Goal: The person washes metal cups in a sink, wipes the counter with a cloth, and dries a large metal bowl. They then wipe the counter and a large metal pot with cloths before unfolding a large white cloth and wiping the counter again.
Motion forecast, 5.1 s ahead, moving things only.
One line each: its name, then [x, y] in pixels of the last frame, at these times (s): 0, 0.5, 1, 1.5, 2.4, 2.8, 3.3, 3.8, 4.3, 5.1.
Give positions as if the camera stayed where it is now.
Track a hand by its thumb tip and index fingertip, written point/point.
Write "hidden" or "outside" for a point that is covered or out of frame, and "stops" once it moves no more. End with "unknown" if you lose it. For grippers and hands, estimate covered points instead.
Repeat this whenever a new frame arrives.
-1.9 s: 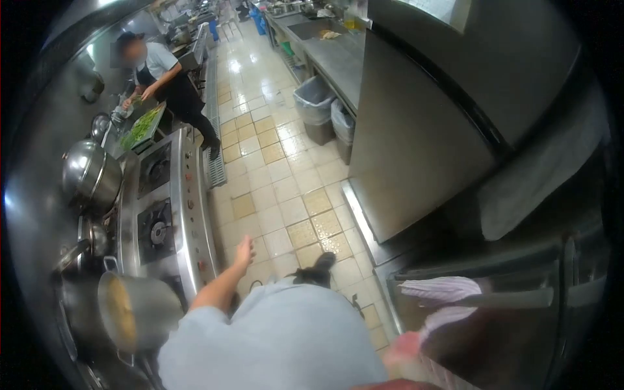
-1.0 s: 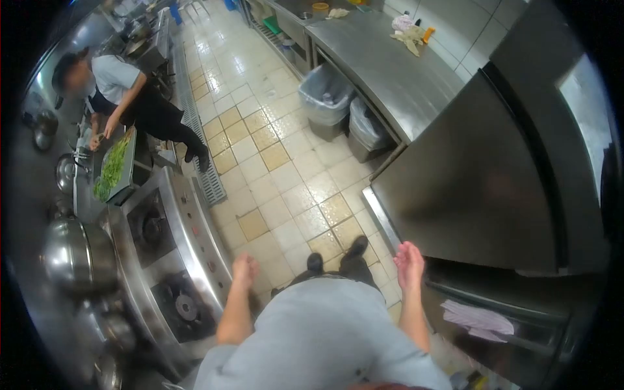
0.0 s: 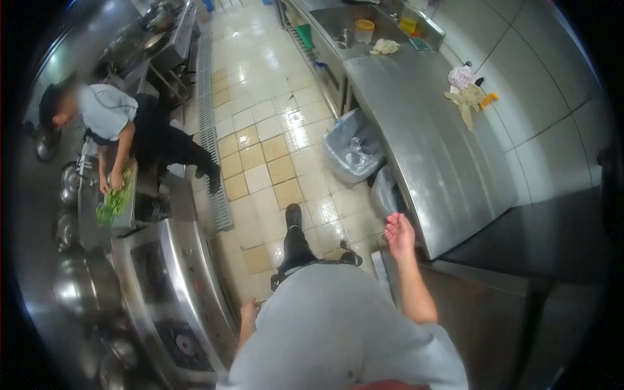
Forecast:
crumpled beige cloth: [385, 47] [385, 47] [385, 47] [385, 47] [410, 42] [357, 53] [382, 59] [395, 69] [393, 102] [359, 51]
left hand: [256, 299]/[256, 301] [215, 186]/[218, 190] [242, 118]/[245, 122] [297, 64]/[296, 65] [404, 47]/[413, 45] [347, 48]/[359, 48] [377, 59]/[390, 55] [391, 68]/[401, 65] [382, 90]/[391, 94] [360, 53]/[365, 45]
right hand: [402, 215]/[395, 215] [377, 167]/[372, 167] [393, 170]/[390, 169] [427, 124]/[423, 123] [393, 112]/[388, 117] [396, 107]/[392, 111] [396, 125]/[393, 129] [392, 143]/[387, 145] [389, 134]/[385, 137] [445, 69]/[454, 64]

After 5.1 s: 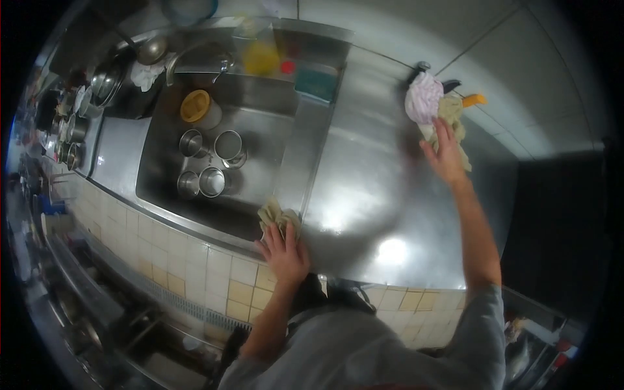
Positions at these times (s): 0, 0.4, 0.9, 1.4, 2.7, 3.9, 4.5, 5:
crumpled beige cloth: [278, 220] [277, 218] [280, 217] [280, 217] [273, 220] [226, 304] [244, 334] [278, 374]
loose beige cloth: [452, 122] [452, 122] [452, 122] [442, 124] [417, 184] [284, 237] stops
pink striped cloth: [424, 97] [419, 95] [362, 88] [369, 93] stops
stained white cloth with red print: [426, 131] [426, 131] [426, 131] [426, 131] [426, 131] [438, 150] [419, 224] [414, 232]
left hand: [300, 244]/[288, 224] [300, 244]/[292, 223] [301, 245]/[295, 225] [301, 245]/[296, 224] [326, 245]/[300, 214] [215, 310]/[209, 302] [242, 338]/[236, 332] [272, 379]/[263, 372]
right hand: [426, 143]/[435, 122] [421, 104]/[424, 87] [398, 104]/[405, 84] [439, 138]/[442, 127] [480, 173]/[472, 162] [429, 208]/[428, 204] [428, 229]/[437, 207] [429, 236]/[432, 226]

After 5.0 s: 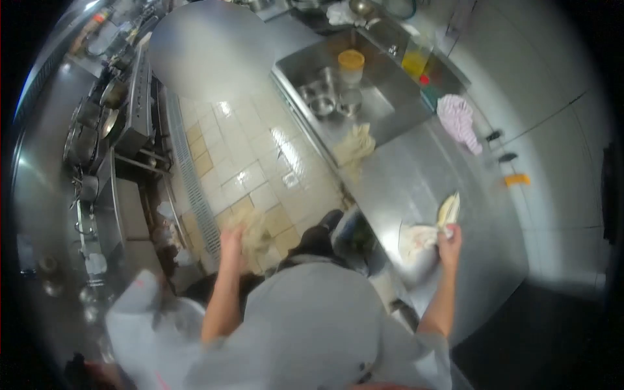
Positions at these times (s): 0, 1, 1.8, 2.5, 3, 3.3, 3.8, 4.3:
crumpled beige cloth: [249, 232] [403, 137] [417, 134] stops
crumpled beige cloth: hidden hidden [402, 105] [207, 239] [143, 205] [124, 189] [107, 167] [102, 172]
stained white cloth with red print: [429, 232] [404, 291] [409, 288] [354, 253] [244, 193] [208, 162] [188, 123] [144, 111]
left hand: [244, 224]/[243, 216] [403, 154]/[401, 125] [398, 100]/[399, 75] [203, 232]/[205, 222] [147, 204]/[148, 197] [131, 192]/[129, 187] [109, 171]/[108, 172] [104, 171]/[100, 176]
right hand: [440, 234]/[447, 228] [394, 307]/[401, 308] [408, 307]/[416, 309] [374, 265]/[381, 261] [254, 199]/[258, 194] [211, 158]/[213, 153] [191, 113]/[192, 109] [147, 103]/[147, 100]

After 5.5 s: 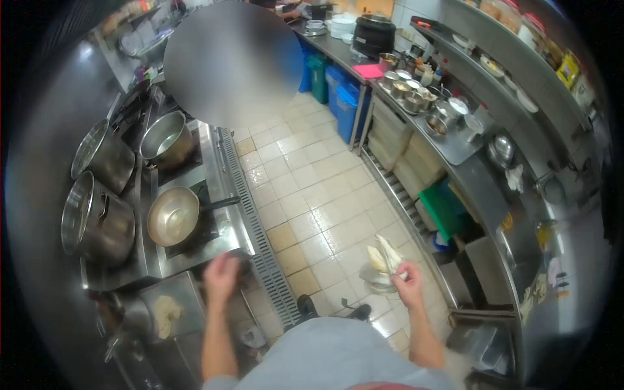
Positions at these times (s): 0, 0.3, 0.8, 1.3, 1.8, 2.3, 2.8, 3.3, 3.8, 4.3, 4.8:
stained white cloth with red print: [382, 265] [414, 274] [500, 279] [513, 249] [514, 250] [514, 273] [530, 326] [554, 336] [574, 321] hidden hidden
left hand: [235, 266]/[229, 256] [422, 268]/[419, 263] [504, 284]/[512, 264] [527, 242]/[530, 239] [519, 231]/[527, 237] [526, 268]/[526, 270] [544, 327]/[540, 328] [551, 300]/[553, 302] unknown
right hand: [394, 278]/[400, 273] [431, 293]/[436, 290] [483, 287]/[495, 271] [516, 263]/[521, 252] [524, 256]/[528, 244] [529, 279]/[531, 278] [534, 330]/[538, 325] unknown

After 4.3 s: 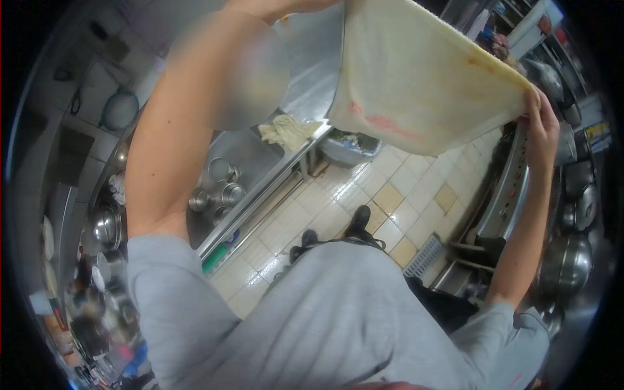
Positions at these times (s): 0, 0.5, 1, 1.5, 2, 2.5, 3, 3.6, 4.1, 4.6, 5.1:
stained white cloth with red print: [419, 83] [449, 35] [368, 22] [353, 10] [341, 52] [343, 55] [343, 54] [344, 50] [361, 48] [370, 52] [368, 61]
left hand: outside outside outside [302, 12]/[305, 8] [295, 62]/[297, 60] [311, 39]/[307, 39] [309, 57]/[297, 62] [317, 44]/[312, 49] [349, 39]/[346, 36] [384, 69]/[379, 56] [357, 59]/[344, 56]
right hand: [529, 94]/[523, 83] [517, 66]/[512, 58] [441, 38]/[444, 42] [412, 37]/[413, 37] [386, 81]/[387, 85] [383, 48]/[385, 53] [386, 64]/[387, 64] [363, 64]/[364, 63] [420, 113]/[419, 114] [418, 119]/[417, 121] [436, 138]/[435, 139]

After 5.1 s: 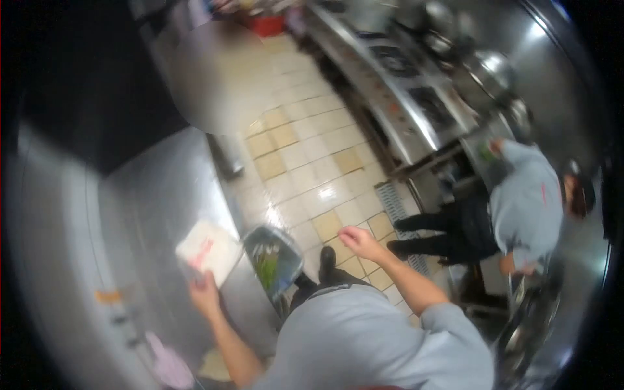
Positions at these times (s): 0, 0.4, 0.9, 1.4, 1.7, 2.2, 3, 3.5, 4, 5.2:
stained white cloth with red print: [209, 253] [210, 248] [241, 225] [312, 131] [329, 68] [437, 35] [507, 59] stops
left hand: [208, 273]/[197, 279] [205, 254]/[204, 244] [250, 229]/[240, 217] [330, 117]/[319, 110] [341, 47]/[339, 51] [444, 26]/[441, 29] [514, 56]/[514, 59] [511, 51]/[508, 51] [515, 61]/[513, 60] [515, 47]/[518, 47]
right hand: [345, 235]/[343, 232] [381, 230]/[378, 228] [413, 190]/[409, 191] [435, 182]/[433, 183] [445, 164]/[442, 166] [441, 172]/[437, 174] [441, 171]/[438, 172] [433, 154]/[430, 156] [436, 146]/[432, 148] [431, 145]/[428, 149]

